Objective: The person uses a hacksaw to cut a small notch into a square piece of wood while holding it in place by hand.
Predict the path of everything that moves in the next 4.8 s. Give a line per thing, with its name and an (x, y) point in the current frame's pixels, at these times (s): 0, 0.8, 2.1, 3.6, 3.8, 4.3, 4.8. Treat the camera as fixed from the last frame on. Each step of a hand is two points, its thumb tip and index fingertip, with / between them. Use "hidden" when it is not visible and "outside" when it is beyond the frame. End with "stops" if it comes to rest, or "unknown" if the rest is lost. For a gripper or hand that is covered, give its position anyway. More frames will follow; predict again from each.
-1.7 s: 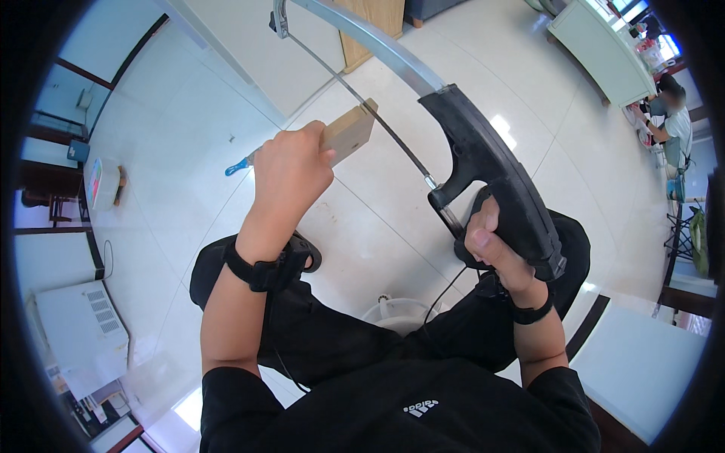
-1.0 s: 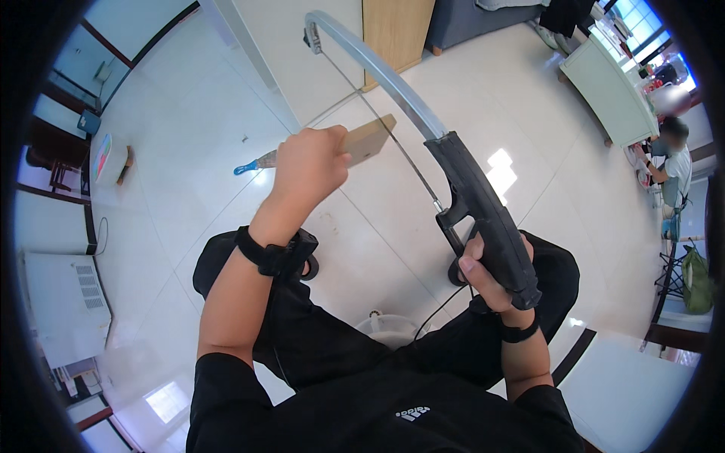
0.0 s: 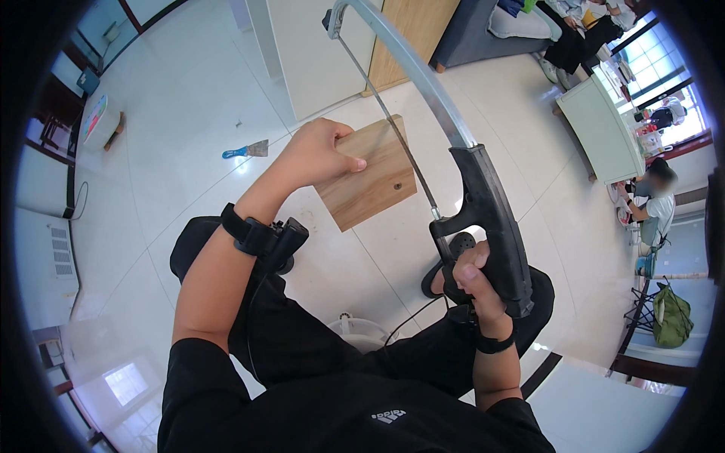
hacksaw with black handle: (470, 157) (448, 161) (457, 170) (421, 211) (417, 210) (406, 212) (413, 214)
square wooden board: (365, 174) (366, 180) (356, 159) (371, 255) (356, 262) (347, 262) (356, 253)
left hand: (360, 166)/(346, 158) (361, 174)/(355, 161) (352, 149)/(341, 139) (366, 250)/(361, 250) (349, 256)/(346, 255) (337, 251)/(333, 254) (349, 253)/(347, 257)
right hand: (460, 269)/(470, 263) (441, 269)/(451, 263) (452, 279)/(457, 277) (425, 258)/(430, 262) (421, 257)/(428, 261) (417, 259)/(422, 264) (422, 262)/(427, 267)

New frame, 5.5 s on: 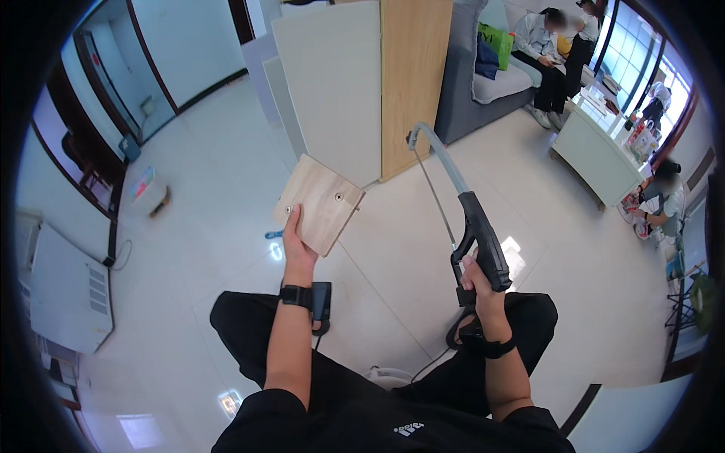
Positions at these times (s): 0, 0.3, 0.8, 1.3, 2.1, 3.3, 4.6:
hacksaw with black handle: (469, 203) (473, 211) (439, 200) (440, 199) (439, 204) (427, 209) (434, 212)
square wooden board: (319, 205) (313, 200) (350, 213) (354, 209) (362, 212) (355, 206) (365, 226)
left hand: (299, 206)/(305, 197) (296, 188)/(297, 182) (346, 195)/(340, 197) (352, 192)/(346, 194) (357, 192)/(350, 192) (339, 183)/(337, 186) (366, 209)/(360, 207)
right hand: (466, 258)/(473, 265) (466, 275)/(473, 280) (438, 273)/(444, 280) (440, 276)/(443, 283) (435, 284)/(442, 287) (421, 290)/(431, 291) (437, 277)/(441, 285)

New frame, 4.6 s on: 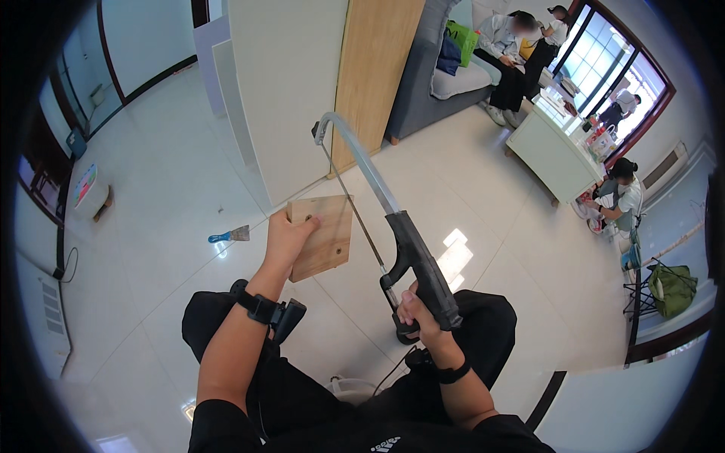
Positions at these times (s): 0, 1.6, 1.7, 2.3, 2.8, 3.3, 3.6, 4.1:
hacksaw with black handle: (400, 222) (418, 206) (419, 207) (408, 225) (418, 210) (403, 228) (402, 227) (391, 221)
square wooden board: (319, 236) (330, 246) (326, 239) (284, 209) (313, 231) (264, 205) (263, 205) (253, 206)
left hand: (321, 216)/(313, 213) (334, 233)/(322, 226) (329, 225)/(317, 219) (282, 190)/(270, 190) (318, 221)/(304, 215) (256, 186)/(246, 183) (253, 189)/(243, 185) (247, 187)/(236, 183)
right hand: (405, 294)/(409, 302) (422, 280)/(428, 289) (424, 282)/(430, 291) (429, 301)/(432, 311) (429, 283)/(434, 295) (426, 306)/(430, 311) (424, 301)/(428, 311) (415, 297)/(419, 309)

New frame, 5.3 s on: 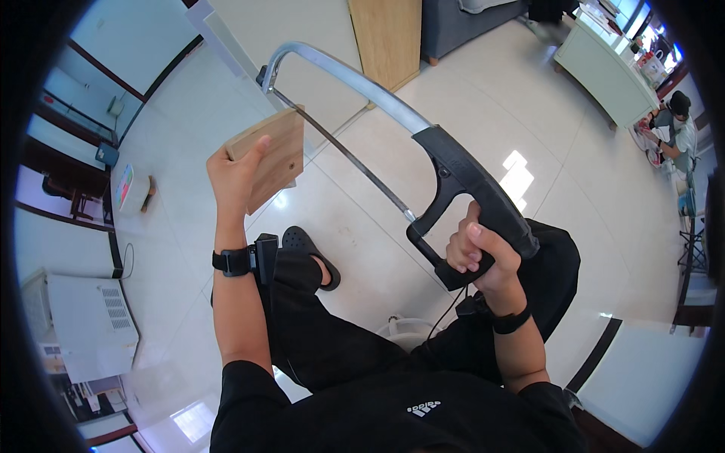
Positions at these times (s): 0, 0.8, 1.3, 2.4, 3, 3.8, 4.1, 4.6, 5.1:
hacksaw with black handle: (433, 139) (415, 143) (419, 146) (448, 141) (436, 149) (472, 135) (466, 136) (480, 147) (494, 142)
square wooden board: (268, 157) (268, 150) (282, 146) (337, 180) (328, 177) (312, 164) (312, 164) stops
left hand: (268, 137)/(255, 142) (254, 132)/(245, 131) (268, 125)/(257, 125) (328, 188)/(334, 165) (322, 184)/(319, 166) (282, 146)/(274, 140) (287, 145)/(279, 142) (291, 149)/(287, 144) (286, 155)/(285, 147)
right hand: (475, 228)/(476, 239) (450, 241)/(454, 253) (450, 254)/(456, 255) (489, 231)/(491, 242) (473, 236)/(481, 251) (515, 235)/(508, 246) (502, 238)/(498, 249) (497, 275)/(495, 279) (508, 270)/(501, 267)

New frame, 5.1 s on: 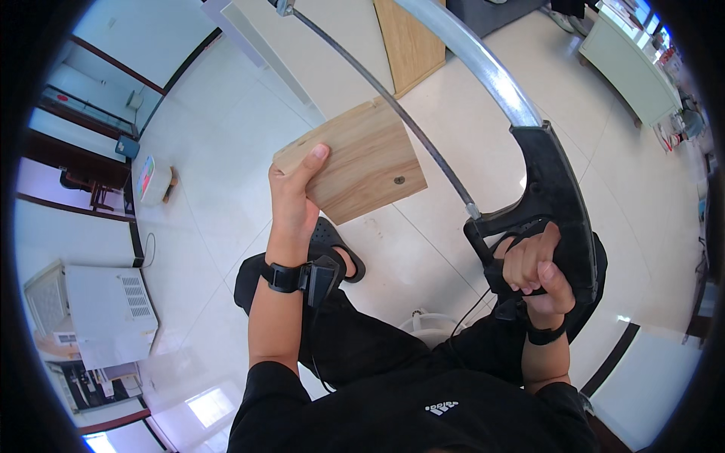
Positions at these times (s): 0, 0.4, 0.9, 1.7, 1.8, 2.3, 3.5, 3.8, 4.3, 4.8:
hacksaw with black handle: (535, 138) (513, 150) (588, 198) (520, 205) (517, 203) (492, 187) (491, 160) (488, 157) (463, 178) (498, 135)
square wooden board: (351, 160) (352, 158) (343, 155) (352, 156) (354, 157) (348, 143) (361, 166) (366, 163) (347, 142) (401, 178)
left hand: (320, 145)/(318, 137) (320, 144)/(317, 134) (313, 157)/(309, 139) (319, 145)/(319, 135) (320, 144)/(321, 134) (305, 125)/(314, 119) (338, 134)/(334, 132) (346, 130)/(343, 128) (317, 116)/(318, 118) (396, 176)/(389, 159)
right hand: (546, 269)/(539, 267) (520, 280)/(522, 285) (536, 308)/(538, 310) (495, 307)/(504, 304) (492, 307)/(501, 303) (479, 294)/(486, 297) (484, 274)/(492, 280) (483, 270)/(490, 277) (471, 279)/(481, 282) (503, 242)/(505, 251)

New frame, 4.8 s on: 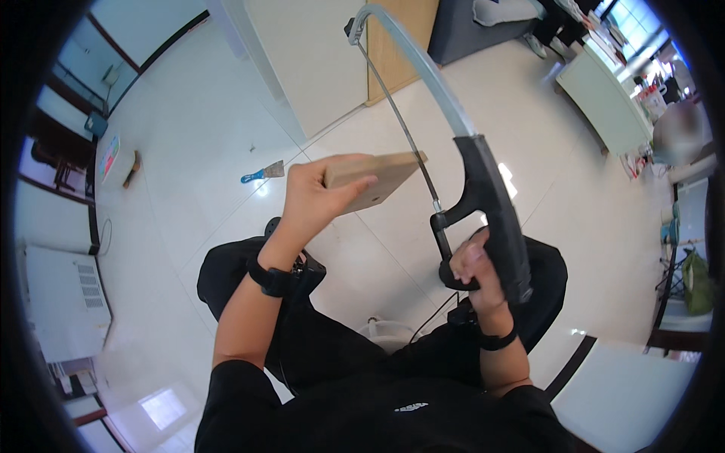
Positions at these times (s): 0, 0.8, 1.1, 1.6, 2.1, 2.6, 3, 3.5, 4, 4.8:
hacksaw with black handle: (472, 147) (479, 176) (455, 187) (394, 221) (415, 222) (425, 207) (396, 220) (395, 227) (395, 227) (403, 235)
square wooden board: (372, 180) (358, 228) (358, 237) (368, 240) (363, 203) (364, 217) stops
left hand: (368, 177)/(362, 160) (352, 227)/(349, 220) (348, 243)/(346, 236) (359, 245)/(359, 245) (354, 204)/(355, 203) (356, 222)/(356, 223) (358, 219)/(359, 219) stops
right hand: (470, 248)/(471, 257) (476, 235)/(478, 246) (459, 246)/(464, 255) (404, 272)/(410, 275) (413, 274)/(417, 277) (419, 259)/(422, 266) (400, 268)/(406, 272) (393, 274)/(401, 277) (392, 308)/(389, 262) (411, 247)/(399, 275)

